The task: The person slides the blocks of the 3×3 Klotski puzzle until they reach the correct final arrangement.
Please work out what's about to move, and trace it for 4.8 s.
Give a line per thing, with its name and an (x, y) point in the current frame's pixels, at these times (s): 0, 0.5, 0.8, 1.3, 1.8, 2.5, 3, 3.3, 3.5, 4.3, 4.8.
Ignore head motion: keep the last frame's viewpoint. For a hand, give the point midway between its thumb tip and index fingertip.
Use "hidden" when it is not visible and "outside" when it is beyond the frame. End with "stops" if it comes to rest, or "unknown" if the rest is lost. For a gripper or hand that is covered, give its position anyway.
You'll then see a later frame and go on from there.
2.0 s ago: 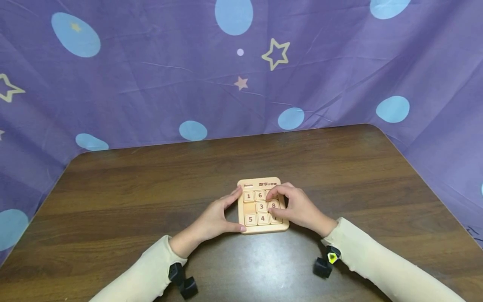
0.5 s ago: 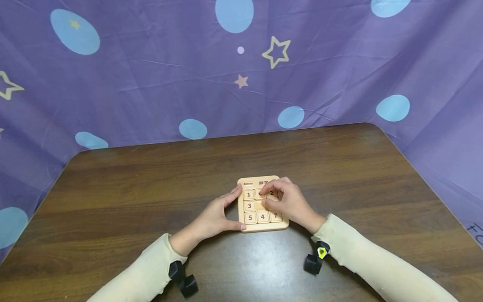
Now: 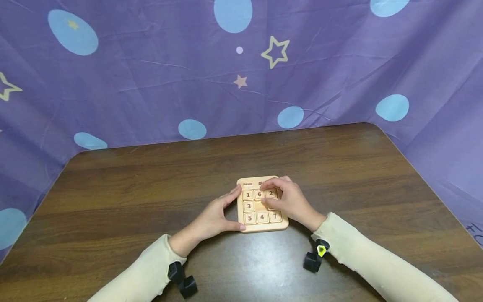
wooden number 6 tile: (259, 195) (260, 205) stops
wooden number 2 tile: (271, 194) (271, 194) (271, 194) (271, 194) (270, 193) (260, 194) stops
wooden number 8 tile: (273, 204) (273, 204) (273, 204) (273, 204) (273, 204) (273, 204) (273, 204) (273, 204) (273, 205) (272, 198) (271, 193)
right hand: (256, 195) (258, 205) (260, 203) (272, 193) (272, 193) (262, 193) (260, 193) (264, 196) (268, 201) (268, 196) (267, 192)

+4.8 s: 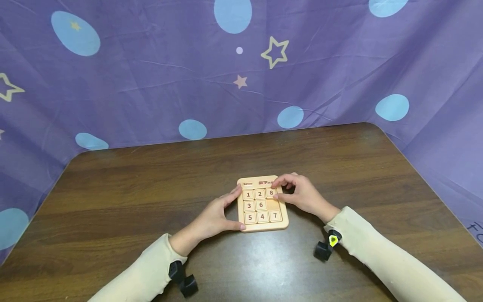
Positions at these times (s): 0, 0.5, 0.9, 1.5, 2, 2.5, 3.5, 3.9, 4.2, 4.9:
wooden number 3 tile: (249, 206) (249, 206) (249, 206) (249, 206) (249, 206) (249, 206) (249, 206) (249, 205) (250, 206) (261, 205)
wooden number 6 tile: (261, 205) (261, 205) (261, 205) (261, 205) (268, 204) (273, 204) hidden hidden hidden hidden
right hand: (267, 192) (259, 200) (253, 205) (250, 206) (258, 206) (261, 204) (240, 205) (239, 206) (240, 206) (250, 206)

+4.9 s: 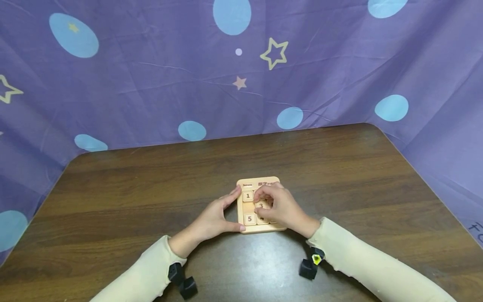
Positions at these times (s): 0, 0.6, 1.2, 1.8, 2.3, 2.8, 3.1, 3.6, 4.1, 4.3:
wooden number 5 tile: (250, 219) (250, 219) (250, 218) (249, 207) stops
wooden number 4 tile: (262, 220) (262, 220) (262, 220) (262, 220) (262, 220) (262, 218) (262, 218) (261, 218) (250, 219) (250, 219)
right hand: (250, 207) (252, 214) (249, 217) (248, 207) (260, 212) (266, 216) (265, 217) (263, 218) (254, 220) (253, 220)

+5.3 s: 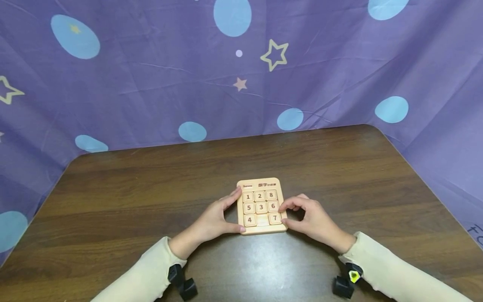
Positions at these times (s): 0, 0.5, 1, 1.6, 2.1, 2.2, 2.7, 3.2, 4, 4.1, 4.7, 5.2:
wooden number 6 tile: (273, 206) (273, 206) (273, 206) (273, 206) (273, 205) (272, 205) (272, 206) (274, 213) (275, 218) stops
wooden number 7 tile: (275, 218) (275, 218) (270, 218) (262, 219) stops

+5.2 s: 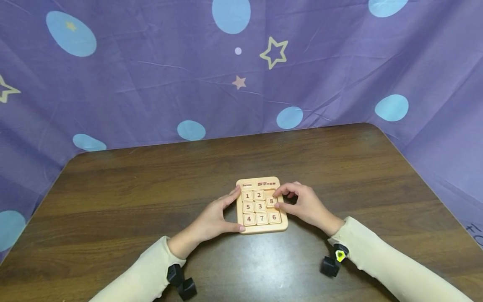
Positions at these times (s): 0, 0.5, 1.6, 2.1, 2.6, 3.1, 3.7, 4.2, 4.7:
wooden number 3 tile: (260, 206) (260, 206) (260, 206) (260, 206) (260, 206) (260, 206) (259, 195) stops
wooden number 2 tile: (259, 195) (259, 195) (259, 194) (263, 195) (271, 194) stops
right hand: (270, 201) (270, 205) (250, 195) (253, 195) (260, 195) (260, 205) (257, 194) (271, 204) (272, 205)

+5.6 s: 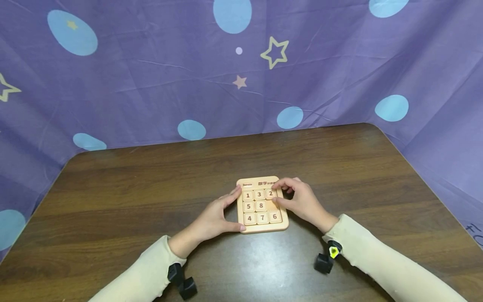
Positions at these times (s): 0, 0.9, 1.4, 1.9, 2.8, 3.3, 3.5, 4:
wooden number 3 tile: (259, 195) (259, 195) (259, 194) (259, 194) (271, 194) stops
wooden number 2 tile: (271, 194) (273, 205) (273, 205) (273, 205) (273, 205) (273, 205) (273, 205) hidden
right hand: (267, 194) (262, 198) (250, 194) (250, 196) (262, 195) (261, 205) (260, 205) (258, 201)

